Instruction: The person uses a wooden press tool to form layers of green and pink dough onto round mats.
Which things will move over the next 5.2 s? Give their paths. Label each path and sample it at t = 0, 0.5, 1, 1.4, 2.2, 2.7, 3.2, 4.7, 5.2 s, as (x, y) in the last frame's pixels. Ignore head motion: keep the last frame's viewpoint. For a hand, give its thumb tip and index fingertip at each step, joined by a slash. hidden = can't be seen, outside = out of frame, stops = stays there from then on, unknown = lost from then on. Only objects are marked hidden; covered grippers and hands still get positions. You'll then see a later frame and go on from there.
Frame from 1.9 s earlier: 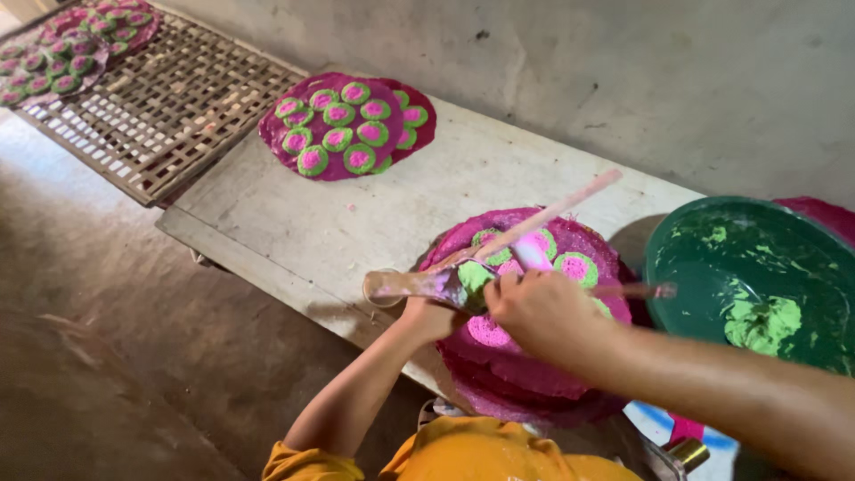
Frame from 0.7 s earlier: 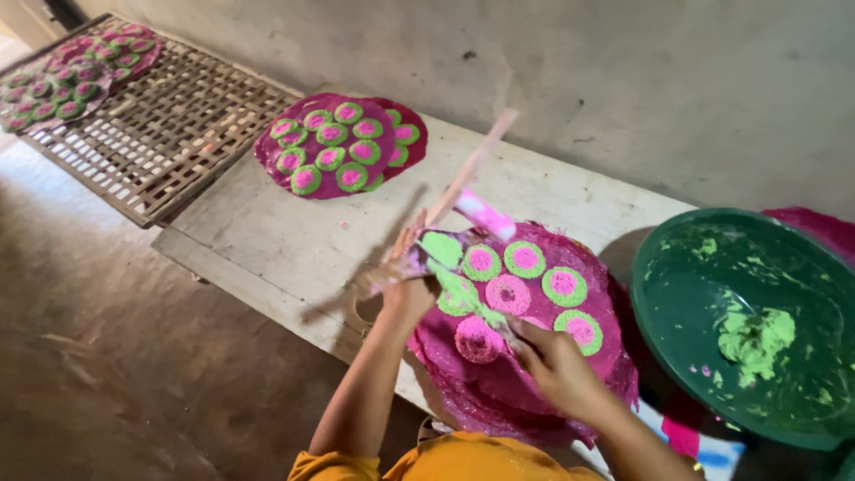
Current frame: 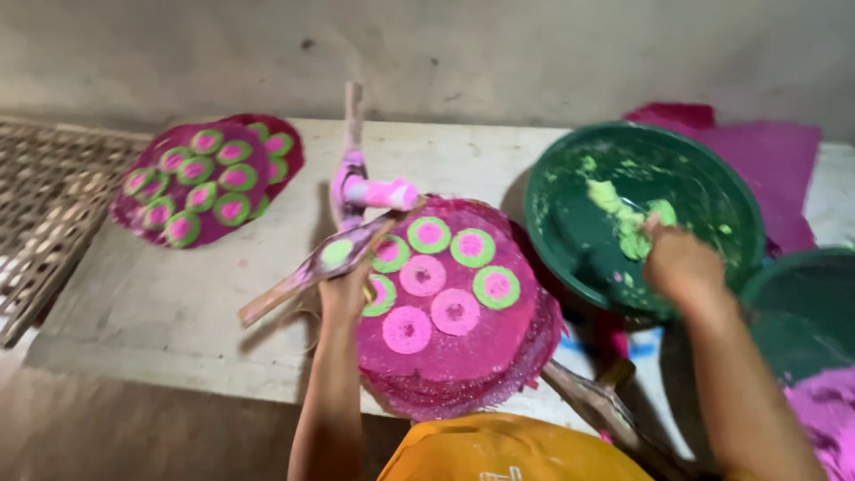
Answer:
wooden dough press with narrow brass nozzle: (341, 240) (505, 295) (398, 386) (354, 274) (366, 272) (400, 256) (417, 262) (513, 244) (652, 402)
spatula coated in green dough: (631, 216) (635, 276) stops
left hand: (369, 258)/(362, 245) (490, 351)/(505, 321) (433, 403)/(438, 385) (289, 335)/(304, 229) (260, 237)/(281, 239) (288, 210)/(312, 211) (335, 213)/(353, 220) (224, 216)/(262, 194) (316, 280)/(325, 271)
right hand: (652, 248)/(650, 233) (579, 251)/(527, 196) (419, 402)/(384, 371) (455, 264)/(426, 312) (419, 277)/(444, 310) (483, 258)/(475, 295) (469, 269)/(490, 308) (530, 313)/(506, 310) (647, 444)/(693, 436)

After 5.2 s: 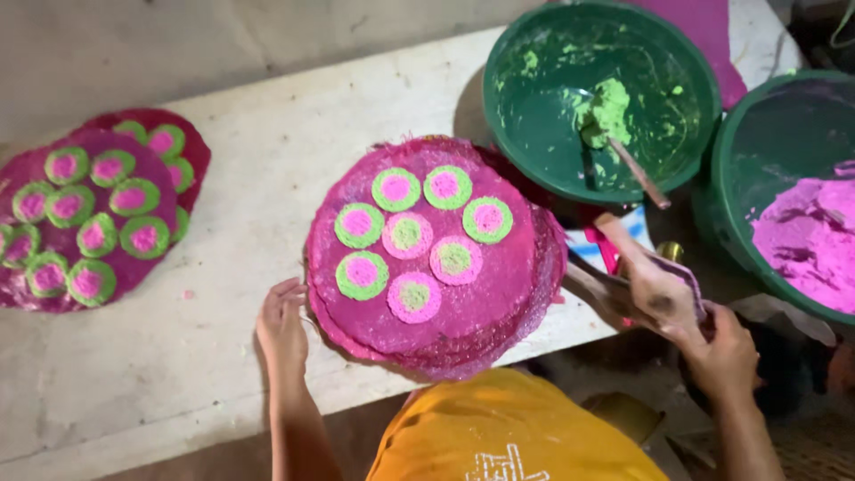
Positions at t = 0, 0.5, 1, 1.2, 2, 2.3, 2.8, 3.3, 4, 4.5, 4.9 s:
wooden dough press with narrow brass nozzle: (661, 287) (662, 261) (671, 281) stops
round pink mat with eight dough rounds: (421, 247) (421, 247) (421, 241) (420, 239) (425, 251) (290, 288) (162, 379) stops
stack of round pink mesh mats: (436, 261) (436, 261) (436, 261) (436, 261) (436, 261) (436, 261) (436, 261) (436, 261) (409, 265) (417, 269) (410, 266)
left hand: (290, 293)/(295, 278) (302, 278)/(284, 264) (312, 278)/(305, 272) (310, 279)/(304, 276) (308, 291)/(305, 259) (156, 356)/(135, 328) outside (307, 303)/(294, 288) (325, 315)/(292, 282) (326, 318)/(278, 298) (273, 301)/(256, 293)
right hand: (668, 326)/(703, 304) (674, 285)/(704, 260) (506, 214)/(515, 205) (501, 214)/(507, 206) (485, 204)/(489, 197) (322, 224)/(330, 215) (237, 301)/(238, 291) (539, 306)/(587, 289) (493, 315)/(481, 299) (535, 321)/(530, 313) (699, 332)/(710, 319)

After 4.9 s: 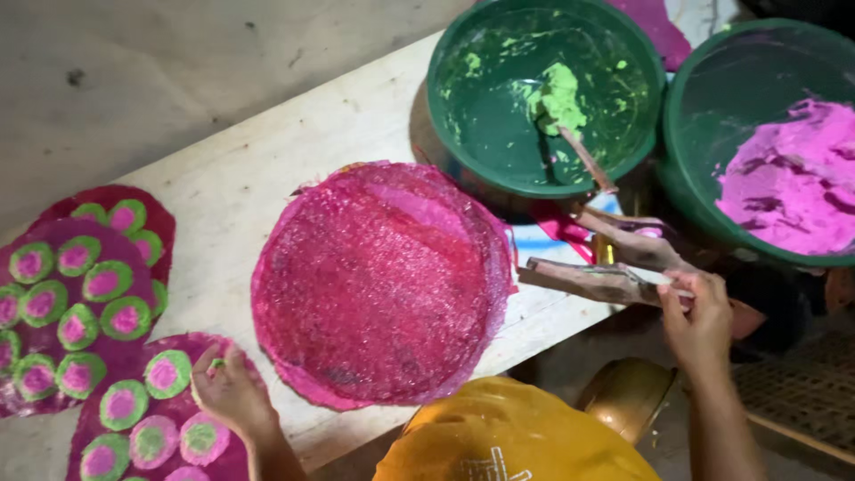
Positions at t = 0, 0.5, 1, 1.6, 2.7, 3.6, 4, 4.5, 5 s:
wooden dough press with wide brass nozzle: (608, 283) (593, 284) (599, 278) (609, 278) (578, 268) (603, 288) (536, 336) (810, 411) (854, 213)
white ring mold: hidden hidden hidden (269, 399) (343, 357) (336, 357) (373, 331) stops
left hand: (236, 349)/(219, 345) (277, 387)/(248, 376) (323, 410)/(305, 397) (279, 440)/(274, 428) (332, 398)/(340, 387) (328, 397)/(332, 383) (559, 356)/(572, 318) (788, 406)/(812, 392) (740, 241)/(779, 240)
right hand: (663, 291)/(671, 276) (654, 270)/(668, 234) (643, 297)/(668, 250) (661, 277)/(666, 238) (616, 303)/(623, 275) (661, 323)/(681, 292) (632, 404)/(645, 354) outside outside

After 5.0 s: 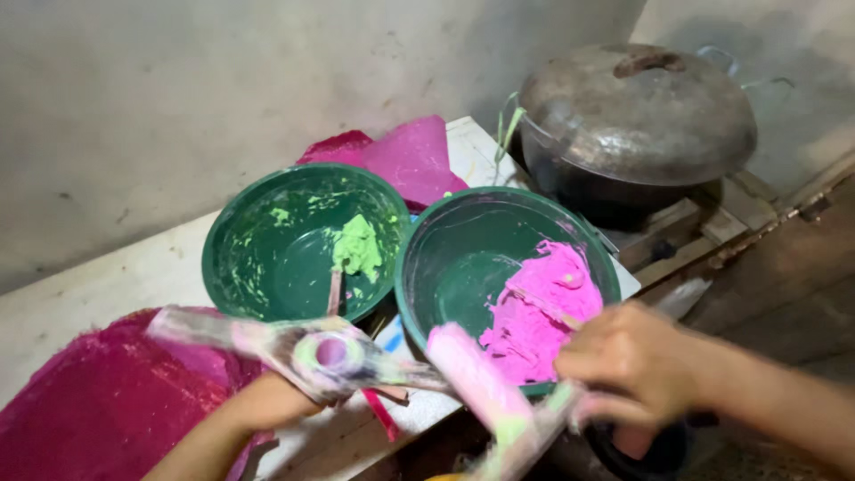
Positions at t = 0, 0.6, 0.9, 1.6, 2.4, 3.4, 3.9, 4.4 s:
wooden dough press with wide brass nozzle: (401, 367) (402, 325) (458, 368) (414, 313) (247, 395) outside outside outside
spatula coated in pink dough: (550, 311) (562, 292) (563, 319) (550, 346) (305, 365) outside outside outside
left hand: (349, 393)/(396, 388) (438, 366)/(441, 359) (493, 391)/(496, 369) (481, 338)/(481, 315) (261, 399)/(248, 372) outside outside outside
right hand: (576, 415)/(582, 381) (569, 299)/(564, 283) (589, 329)/(562, 307) (567, 343)/(551, 336) (278, 411)/(257, 402) outside outside/(57, 480) outside

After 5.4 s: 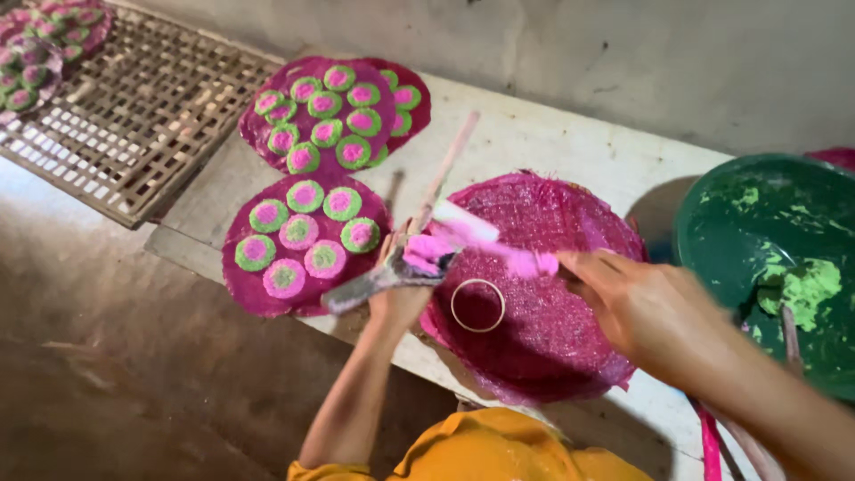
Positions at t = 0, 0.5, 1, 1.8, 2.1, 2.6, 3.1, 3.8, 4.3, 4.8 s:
wooden dough press with wide brass nozzle: (417, 254) (487, 232) (550, 206) (670, 343) (551, 350) (479, 267) (481, 267) (465, 271) (447, 277) (578, 251)
spatula coated in pink dough: (528, 262) (570, 264) (818, 369) outside hidden hidden hidden hidden hidden hidden
white ring mold: (477, 305) (477, 305) (477, 305) (477, 305) (477, 305) (477, 305) (477, 305) (477, 305) (477, 305) (453, 301)
left hand: (451, 254)/(444, 221) (509, 245)/(499, 205) (565, 242)/(563, 231) (614, 382)/(626, 358) (537, 367)/(533, 337) (420, 312)/(430, 225) (375, 238)/(386, 220) (364, 235)/(380, 236) (338, 234)/(367, 234) (453, 308)/(424, 243)
right hand: (575, 287)/(556, 255) (585, 308)/(574, 295) (810, 439)/(821, 414) (804, 335)/(831, 245) (597, 377)/(603, 343) (571, 278)/(538, 295) (544, 260)/(547, 298) (507, 270)/(542, 313) (500, 285)/(521, 319) (638, 271)/(596, 291)

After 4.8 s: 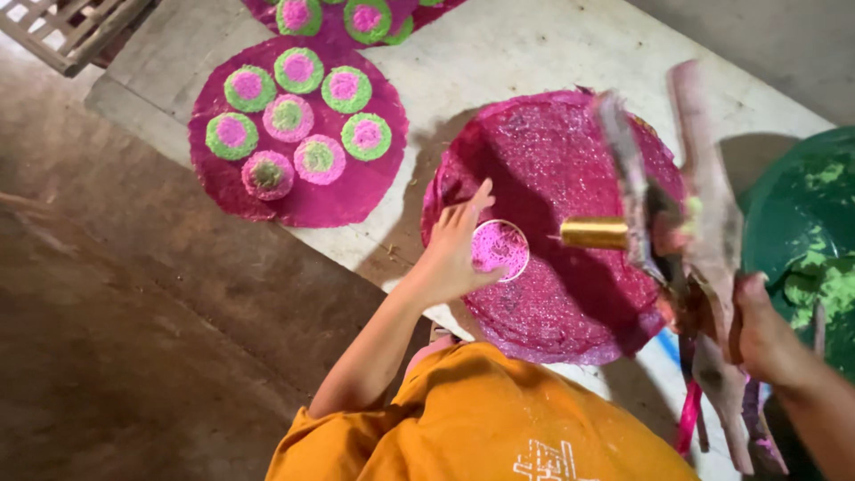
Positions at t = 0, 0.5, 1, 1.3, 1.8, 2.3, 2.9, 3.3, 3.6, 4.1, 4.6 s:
wooden dough press with wide brass nozzle: (675, 227) (743, 254) (578, 206) (532, 162) (532, 164) (510, 165) (527, 143) (569, 114) (634, 138) (698, 215) (741, 233)
white ring mold: (498, 251) (505, 209) (497, 198) (497, 198) (497, 198) (497, 198) (497, 198) (497, 198) (499, 198) (505, 205) (519, 192)
left hand: (507, 270)/(485, 183) (506, 247)/(488, 156) (481, 116)/(541, 92) (396, 82)/(438, 100) (416, 101)/(445, 116) (398, 90)/(426, 118) (458, 111)/(490, 120) (467, 190)/(471, 154) (473, 222)/(489, 193) (494, 208)/(501, 169) (536, 217)/(508, 141)
right hand: (761, 278)/(675, 275) (802, 332)/(676, 309) (655, 236)/(612, 267) (584, 165)/(604, 224) (577, 173)/(593, 203) (555, 180)/(570, 213) (574, 165)/(588, 179) (623, 154)/(600, 183) (676, 196)/(615, 211) (735, 276)/(644, 269) (764, 300)/(661, 287)

